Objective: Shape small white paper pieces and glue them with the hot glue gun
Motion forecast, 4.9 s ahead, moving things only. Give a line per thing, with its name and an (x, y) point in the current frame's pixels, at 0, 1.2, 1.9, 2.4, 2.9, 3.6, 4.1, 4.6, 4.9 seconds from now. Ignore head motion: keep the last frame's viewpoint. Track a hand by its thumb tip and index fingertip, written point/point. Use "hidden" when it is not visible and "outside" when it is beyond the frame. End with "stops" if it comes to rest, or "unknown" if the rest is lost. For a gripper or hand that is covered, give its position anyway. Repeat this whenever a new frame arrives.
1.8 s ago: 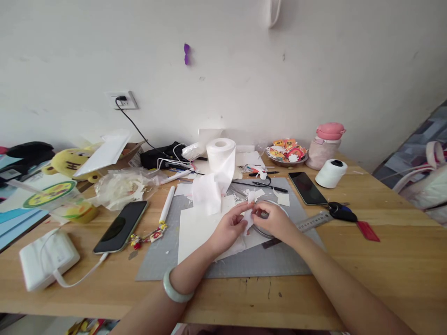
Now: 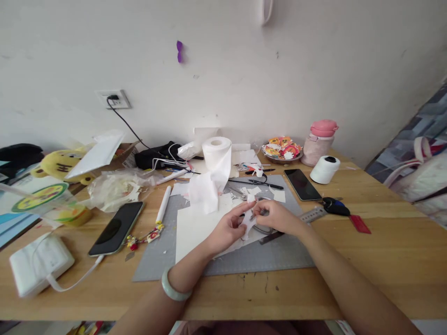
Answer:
small white tissue paper piece: (248, 219) (245, 207) (245, 205) (243, 208) stops
left hand: (252, 229)/(257, 202) (241, 204)/(241, 209) (243, 209)/(244, 203) (240, 213)/(236, 225) (237, 209)/(245, 201) (246, 215)/(247, 200) (244, 214)/(243, 195) (247, 215)/(250, 200) (245, 211)/(244, 200)
right hand: (259, 218)/(258, 220) (251, 207)/(252, 211) (251, 209)/(250, 211) (250, 210)/(249, 214) (250, 213)/(249, 216) (248, 211)/(247, 214) (251, 207)/(251, 211) (247, 212)/(247, 216) (247, 213)/(249, 217)

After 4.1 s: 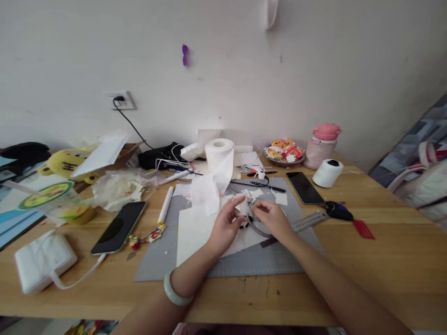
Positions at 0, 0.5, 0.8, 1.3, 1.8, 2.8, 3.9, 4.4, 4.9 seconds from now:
left hand: (246, 217)/(245, 197) (249, 217)/(252, 202) (247, 213)/(246, 202) (245, 212)/(243, 221) (242, 207)/(243, 216) (240, 206)/(243, 210) (247, 219)/(250, 206) (246, 220)/(249, 203) (246, 223)/(250, 200)

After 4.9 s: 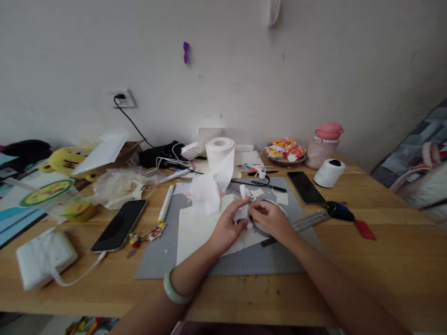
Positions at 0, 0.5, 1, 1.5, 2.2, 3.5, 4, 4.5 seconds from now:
right hand: (252, 210)/(250, 214) (255, 210)/(253, 212) (250, 216)/(249, 219) (249, 216)/(248, 219) (250, 218)/(250, 221) (249, 217)/(248, 221) (250, 215)/(249, 218) (260, 202)/(259, 207)

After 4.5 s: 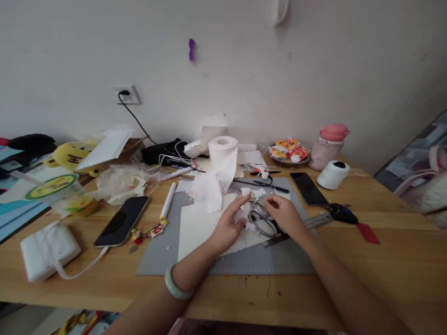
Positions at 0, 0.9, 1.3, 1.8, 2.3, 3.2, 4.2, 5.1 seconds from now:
right hand: (263, 202)/(262, 207) (252, 219)/(250, 221) (252, 220)/(253, 224) (262, 210)/(261, 214) (253, 217)/(250, 220) (258, 211)/(255, 214) (255, 215)/(253, 217) (256, 214)/(255, 218)

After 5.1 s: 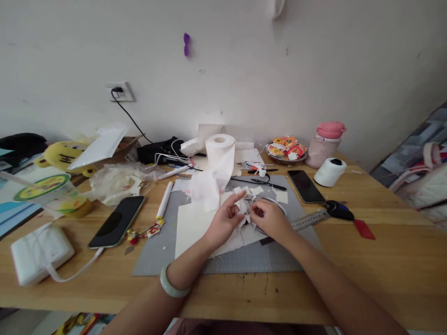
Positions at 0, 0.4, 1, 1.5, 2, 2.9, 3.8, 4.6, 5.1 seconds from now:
left hand: (247, 215)/(245, 192) (248, 219)/(247, 190) (248, 223)/(252, 193) (250, 222)/(252, 192) (250, 216)/(255, 202) (246, 222)/(252, 196) (251, 221)/(252, 195) (245, 208)/(246, 203) (247, 211)/(250, 207)

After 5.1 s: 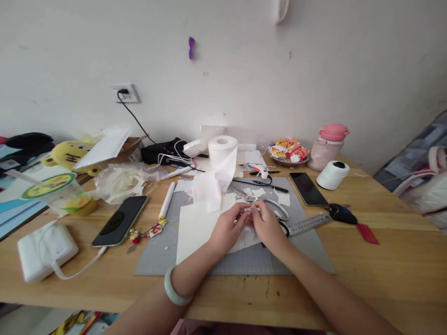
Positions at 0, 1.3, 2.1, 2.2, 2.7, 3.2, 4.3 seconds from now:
small white tissue paper piece: (249, 212) (246, 214) (234, 205) (231, 202) (234, 207) stops
left hand: (248, 213)/(252, 209) (243, 207)/(246, 211) (237, 201)/(240, 202) (237, 200)/(240, 201) (237, 200)/(239, 205) (243, 206)/(244, 212) (240, 204)/(240, 212)
right hand: (252, 207)/(251, 211) (248, 207)/(246, 211) (234, 237)/(229, 237) (232, 239)/(228, 240) (241, 216)/(240, 222) (241, 222)/(243, 226) (251, 215)/(251, 217)

